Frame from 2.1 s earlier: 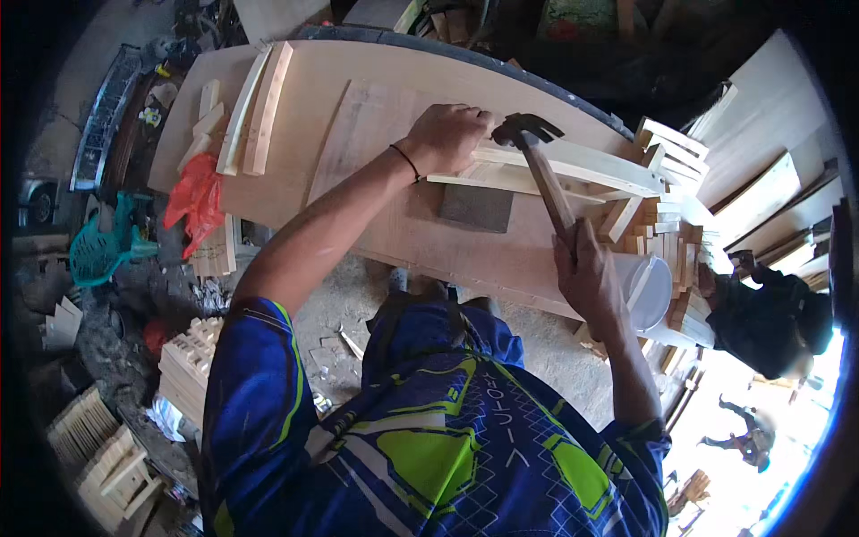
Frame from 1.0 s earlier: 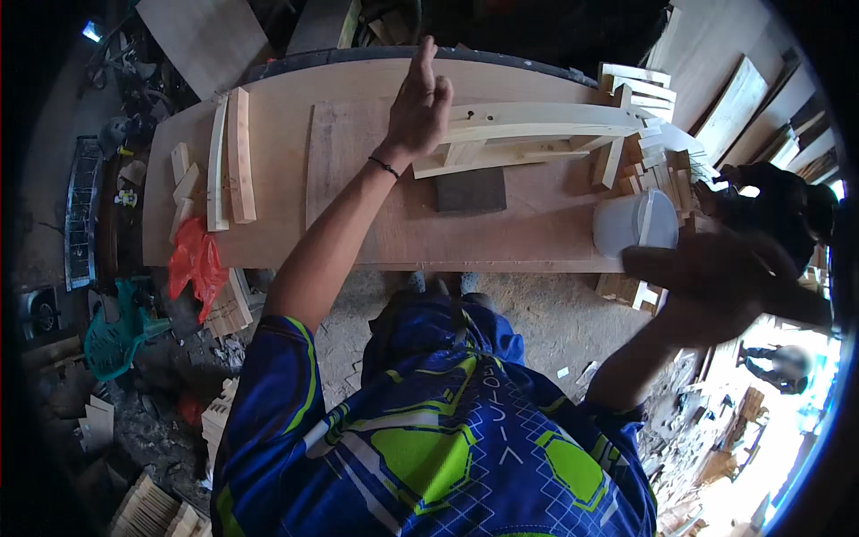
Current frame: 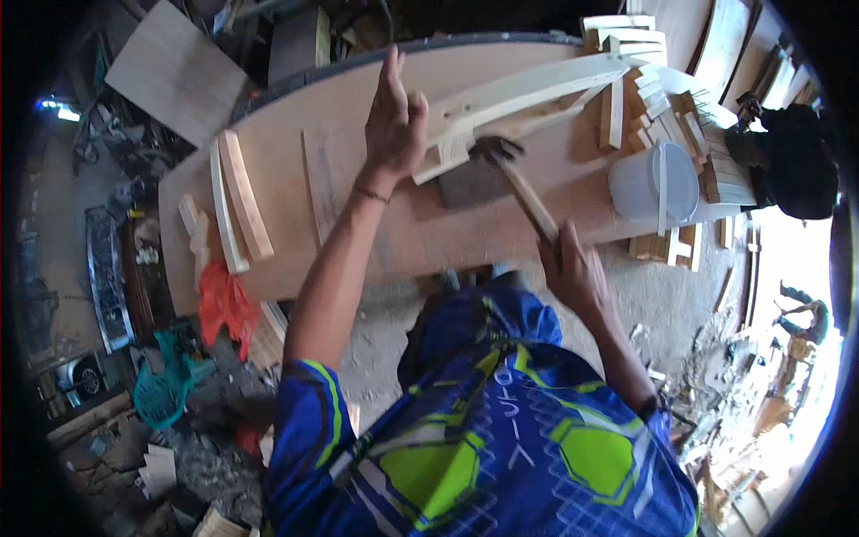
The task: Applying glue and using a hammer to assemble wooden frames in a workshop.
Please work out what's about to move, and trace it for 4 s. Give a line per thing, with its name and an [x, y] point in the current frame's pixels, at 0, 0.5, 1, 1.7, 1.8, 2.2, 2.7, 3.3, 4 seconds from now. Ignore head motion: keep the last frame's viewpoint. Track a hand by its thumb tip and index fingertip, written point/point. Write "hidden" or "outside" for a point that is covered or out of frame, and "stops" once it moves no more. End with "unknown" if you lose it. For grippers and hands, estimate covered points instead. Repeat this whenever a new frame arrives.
claw hammer with wooden handle: [526, 197] [554, 183] [554, 183] [554, 183] [554, 183] [554, 183] [554, 183] [564, 196] [812, 269]
assembled curved wooden frame: [517, 105] [520, 103] [542, 105] [532, 99] [529, 98] [543, 96] [514, 102] stops
thin metal nail punch: hidden hidden hidden hidden hidden [455, 110] [427, 120] [434, 115] [433, 115]
left hand: [407, 74]/[387, 34] [423, 98]/[421, 70] [434, 94]/[436, 76] [436, 109]/[428, 79] [438, 112]/[432, 85] [446, 122]/[449, 106] [408, 129]/[408, 123] stops
right hand: [543, 242]/[560, 242] [559, 183]/[565, 177] [601, 104]/[609, 106] [621, 92]/[620, 103] [648, 102]/[640, 104] [467, 101]/[473, 74] [527, 109]/[518, 97] [556, 207]/[563, 202] [705, 224]/[719, 188]

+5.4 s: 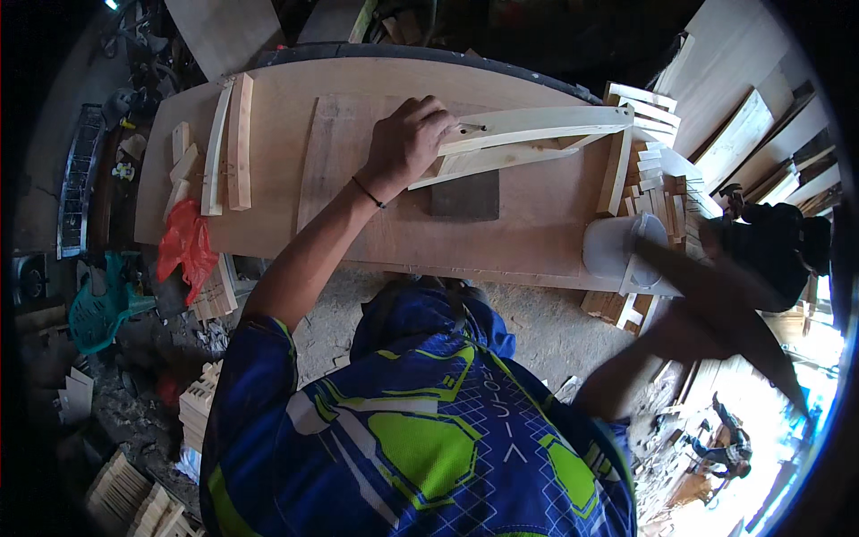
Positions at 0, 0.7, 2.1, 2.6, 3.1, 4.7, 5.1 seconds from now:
claw hammer with wooden handle: [738, 322] [608, 220] [533, 214] [547, 201] [570, 245] [763, 345] [535, 211]
assembled curved wooden frame: [523, 137] [461, 152] [369, 160] stops
thin metal nail punch: [467, 126] [359, 127] [472, 132] [473, 137] [472, 135] [496, 139] [484, 133]
left hand: [436, 133]/[437, 129] [346, 142]/[346, 134] [460, 131]/[454, 127] [460, 134]/[457, 129] [457, 132]/[456, 128] [482, 135]/[479, 131] [481, 137]/[479, 132]
right hand: [641, 272]/[647, 259] [596, 247]/[599, 253] [529, 255]/[540, 255] [542, 234]/[554, 243] [548, 264]/[558, 258] [730, 325]/[742, 312] [541, 250]/[546, 252]

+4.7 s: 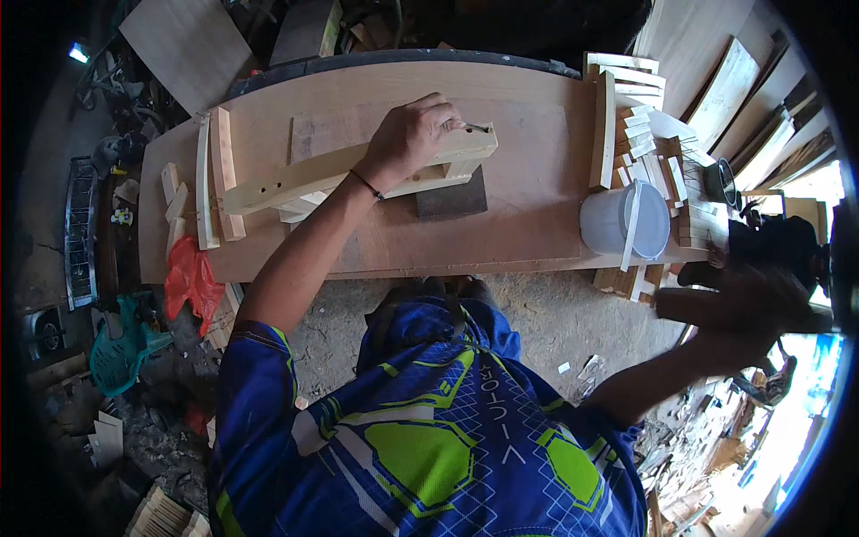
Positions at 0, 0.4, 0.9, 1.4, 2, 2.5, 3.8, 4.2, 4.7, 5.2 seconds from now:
claw hammer with wooden handle: [772, 311] [525, 200] [545, 124] [529, 178] [528, 185] stops
assembled curved wooden frame: [346, 172] [346, 172] [356, 184] [390, 183] [436, 341] [600, 386] [655, 277] stops
thin metal nail punch: [472, 128] [458, 124] [490, 159] [485, 148] [480, 140] stops
pale curved wooden rail: [203, 181] [203, 181] [203, 181] [203, 181] [203, 181] [203, 181] [203, 181] [203, 181] [202, 187] [218, 165]
left hand: [457, 126]/[453, 122] [456, 128]/[453, 123] [468, 158]/[473, 137] [415, 160]/[418, 128] [472, 385]/[462, 361] [641, 403]/[629, 397] [509, 367]/[500, 365] [498, 337]/[488, 334] [256, 240]/[217, 255] [243, 226]/[213, 218]
right hand: [737, 294]/[747, 279] [536, 239]/[542, 240] [513, 150]/[518, 145] [526, 182]/[534, 180] [444, 342]/[452, 322] [565, 439]/[562, 428] [649, 302]/[649, 306] [548, 340]/[548, 335] [534, 331]/[534, 330] [517, 319]/[516, 320]

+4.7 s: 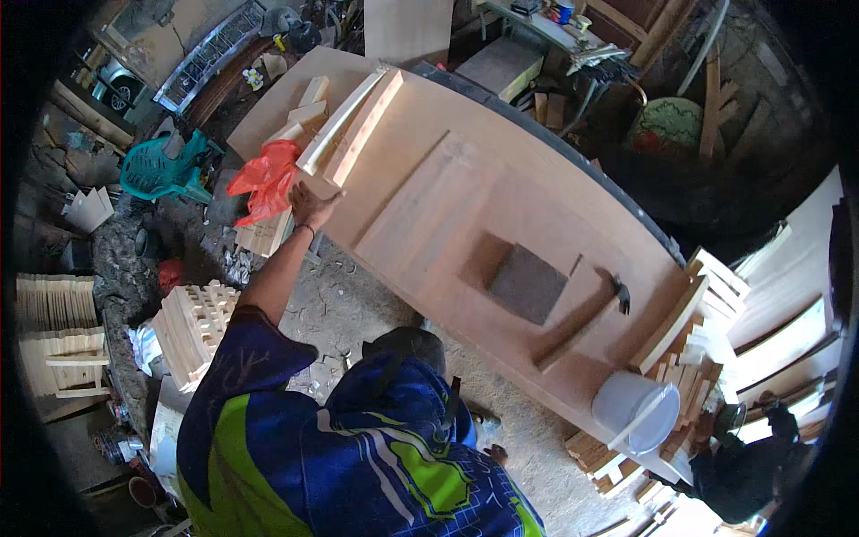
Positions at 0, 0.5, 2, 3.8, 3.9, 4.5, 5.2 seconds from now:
pale curved wooden rail: [338, 121] [359, 113] [373, 141] stops
pinkish curved wooden rail: [364, 128] [374, 124] [382, 159] stops
short wooden block: [283, 136] [283, 136] [536, 273] [698, 287] [691, 284] [546, 285] [644, 371]
short wooden block: hidden hidden [693, 345] [652, 322] [643, 319] [530, 294] [616, 371]
left hand: [345, 199]/[304, 181] [342, 178]/[324, 151] [516, 285]/[522, 265] [662, 291]/[662, 300] [658, 302]/[652, 296] [521, 300]/[530, 273] [602, 378]/[637, 348]
right hand: [495, 444]/[495, 443] [491, 425]/[489, 425] [679, 350]/[683, 345] [635, 368]/[683, 304] [628, 367]/[672, 306] [647, 413]/[650, 411] [638, 419]/[637, 417]

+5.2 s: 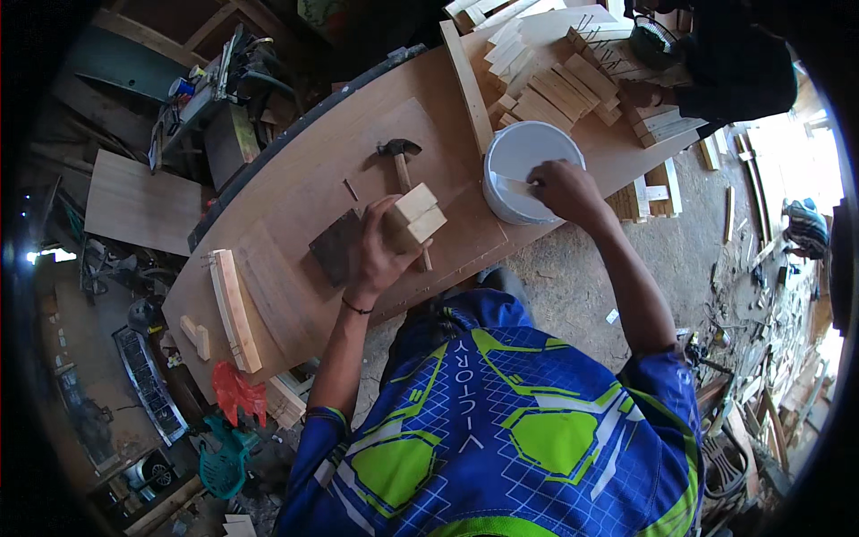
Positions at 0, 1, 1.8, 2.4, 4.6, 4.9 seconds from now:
pale curved wooden rail: [225, 314] [225, 314] [225, 314] [225, 314] [214, 314] [172, 387]
short wooden block: [408, 209] [497, 165] [478, 179] [462, 180] [337, 255] [322, 245]
short wooden block: [420, 226] [486, 186] [474, 202] [458, 205] [396, 132] [396, 132]
flat wooden glue stick: [518, 187] [540, 198] [514, 184] [518, 159] hidden [526, 187]
left hand: [426, 240]/[399, 196] [500, 198]/[491, 151] [485, 208]/[472, 163] [467, 209]/[451, 166] [209, 306]/[212, 307] [153, 401]/[156, 389]
right hand: [536, 190]/[538, 187] [551, 228]/[551, 218] [526, 225]/[524, 202] [531, 203]/[529, 182] [341, 261]/[344, 244] [328, 254]/[325, 230]

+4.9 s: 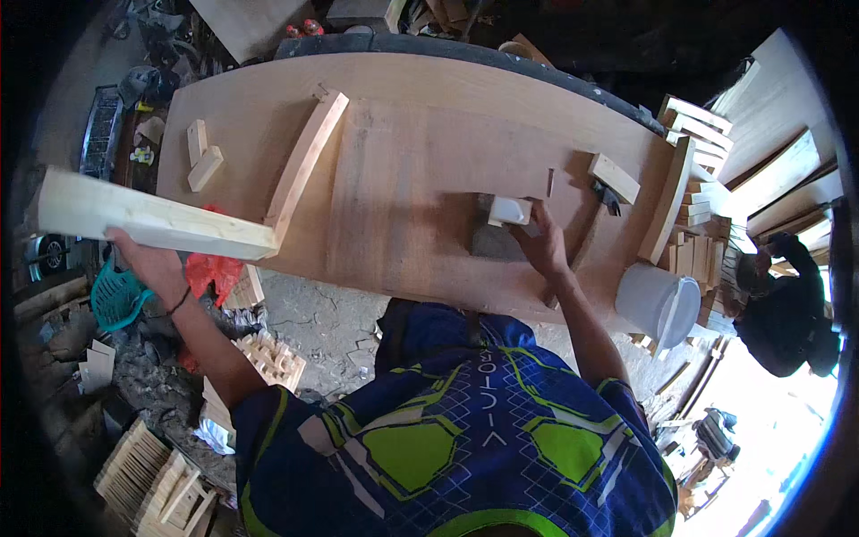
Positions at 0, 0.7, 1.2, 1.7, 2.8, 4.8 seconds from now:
claw hammer with wooden handle: [587, 239] [587, 239] [587, 239] [587, 239] [586, 252] [752, 290]
pale curved wooden rail: [154, 219] [499, 347] [481, 318] [478, 300] [464, 303] [423, 313]
short wooden block: [507, 212] [508, 217] [501, 222] [500, 220] [515, 232] [514, 229]
left hand: [114, 231]/[125, 205] [477, 227]/[465, 177] [502, 236]/[505, 194] [503, 230]/[503, 184] [506, 226]/[505, 186] [507, 227]/[505, 196]
right hand: [509, 227]/[523, 203] [510, 229]/[516, 205] [504, 224]/[511, 200] [502, 223]/[511, 203] [576, 248]/[574, 253] [711, 353]/[716, 343]

